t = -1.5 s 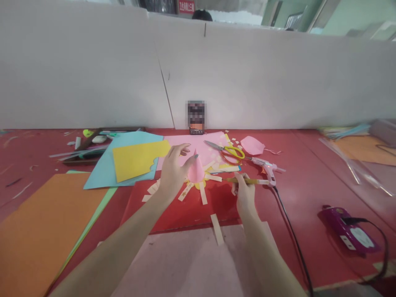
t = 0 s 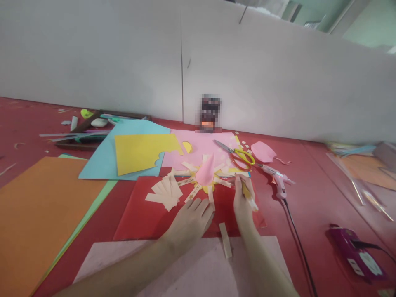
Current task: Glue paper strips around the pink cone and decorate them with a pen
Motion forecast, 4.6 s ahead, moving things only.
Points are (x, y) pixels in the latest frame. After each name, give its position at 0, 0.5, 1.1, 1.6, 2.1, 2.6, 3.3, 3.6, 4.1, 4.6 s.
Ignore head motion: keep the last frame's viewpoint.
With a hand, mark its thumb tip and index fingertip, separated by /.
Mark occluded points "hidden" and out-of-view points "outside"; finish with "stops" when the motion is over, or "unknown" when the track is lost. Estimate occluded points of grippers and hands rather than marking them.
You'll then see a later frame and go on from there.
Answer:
yellow pen: (248, 195) (240, 196) (251, 200) (234, 192) (231, 193) (231, 192) (235, 194) (234, 194) stops
left hand: (170, 216)/(173, 214) (167, 210)/(165, 208) (170, 214)/(174, 198) (173, 217)/(174, 205) (173, 216)/(174, 204) (173, 216)/(174, 207) (169, 231)/(171, 217) (168, 230)/(171, 217) (165, 231)/(172, 221) (164, 232)/(172, 219)
right hand: (200, 182)/(197, 181) (196, 185)/(192, 182) (194, 185)/(189, 191) (179, 186)/(185, 196) (178, 188)/(182, 197) (178, 188)/(184, 198) stops

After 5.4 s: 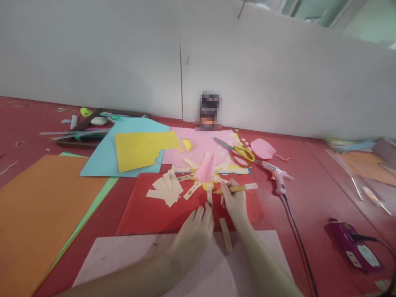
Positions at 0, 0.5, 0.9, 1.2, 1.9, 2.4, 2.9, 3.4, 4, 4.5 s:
yellow pen: (236, 189) (241, 193) (241, 196) (235, 199) (235, 198) (235, 198) (235, 198) (235, 198) (237, 201) (234, 202)
left hand: (164, 227)/(172, 214) (165, 231)/(174, 215) (166, 230)/(174, 210) (163, 230)/(169, 213) (168, 232)/(176, 213) (160, 228)/(163, 211) (166, 225)/(168, 208) (164, 230)/(166, 214) (162, 234)/(169, 219) (160, 236)/(167, 221)
right hand: (183, 184)/(188, 195) (188, 186)/(190, 197) (185, 188)/(183, 191) (180, 190)/(177, 189) (180, 189)/(178, 188) (180, 189)/(178, 189) (180, 190)/(177, 189) (180, 189)/(177, 189) (181, 191)/(179, 193) (176, 195)/(184, 207)

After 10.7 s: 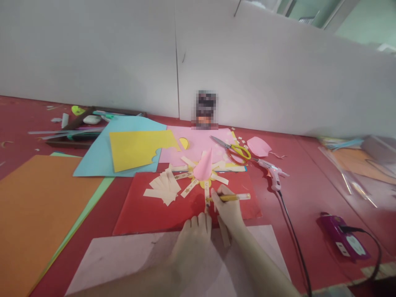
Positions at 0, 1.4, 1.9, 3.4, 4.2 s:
yellow pen: (230, 198) (230, 198) (235, 194) (266, 191) (262, 189)
left hand: (164, 237)/(166, 221) (163, 235)/(167, 217) (165, 234)/(167, 218) (169, 159)/(167, 157) (168, 161)/(167, 162)
right hand: (174, 193)/(180, 205) (176, 192)/(183, 204) (180, 189)/(185, 201) (209, 177)/(211, 191) (204, 178)/(206, 191)

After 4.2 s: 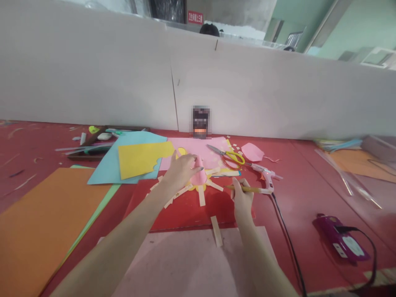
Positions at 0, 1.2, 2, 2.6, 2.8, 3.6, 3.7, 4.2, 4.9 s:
yellow pen: (247, 189) (216, 192) (214, 192) (217, 192) (218, 192) (215, 193) (215, 193) (220, 192) (220, 202)
left hand: (162, 167)/(161, 169) (153, 222)/(164, 210) (151, 225)/(162, 212) (151, 226)/(163, 211) (151, 229)/(163, 213) (154, 231)/(163, 216) (154, 230)/(164, 217) (154, 231)/(164, 215) (158, 233)/(167, 220)
right hand: (196, 181)/(198, 193) (167, 191)/(172, 197) (166, 192)/(171, 198) (170, 190)/(175, 198) (172, 189)/(177, 200) (168, 192)/(173, 202) (168, 192)/(174, 202) (176, 189)/(177, 201) (173, 194)/(172, 195)

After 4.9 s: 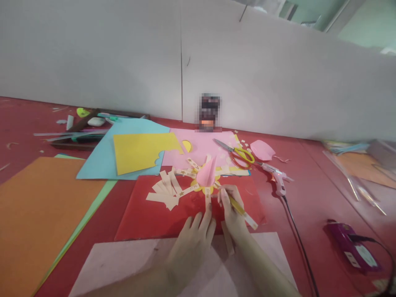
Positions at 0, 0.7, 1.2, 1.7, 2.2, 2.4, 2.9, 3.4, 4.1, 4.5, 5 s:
yellow pen: (239, 209) (226, 203) (226, 204) (231, 206) (236, 202) (234, 202) stops
right hand: (185, 195)/(182, 195) (184, 194)/(183, 198) (183, 194)/(181, 198) (187, 193)/(185, 198) (179, 194)/(181, 206) (176, 195)/(184, 206) (179, 195)/(185, 207) (174, 199)/(181, 211) stops

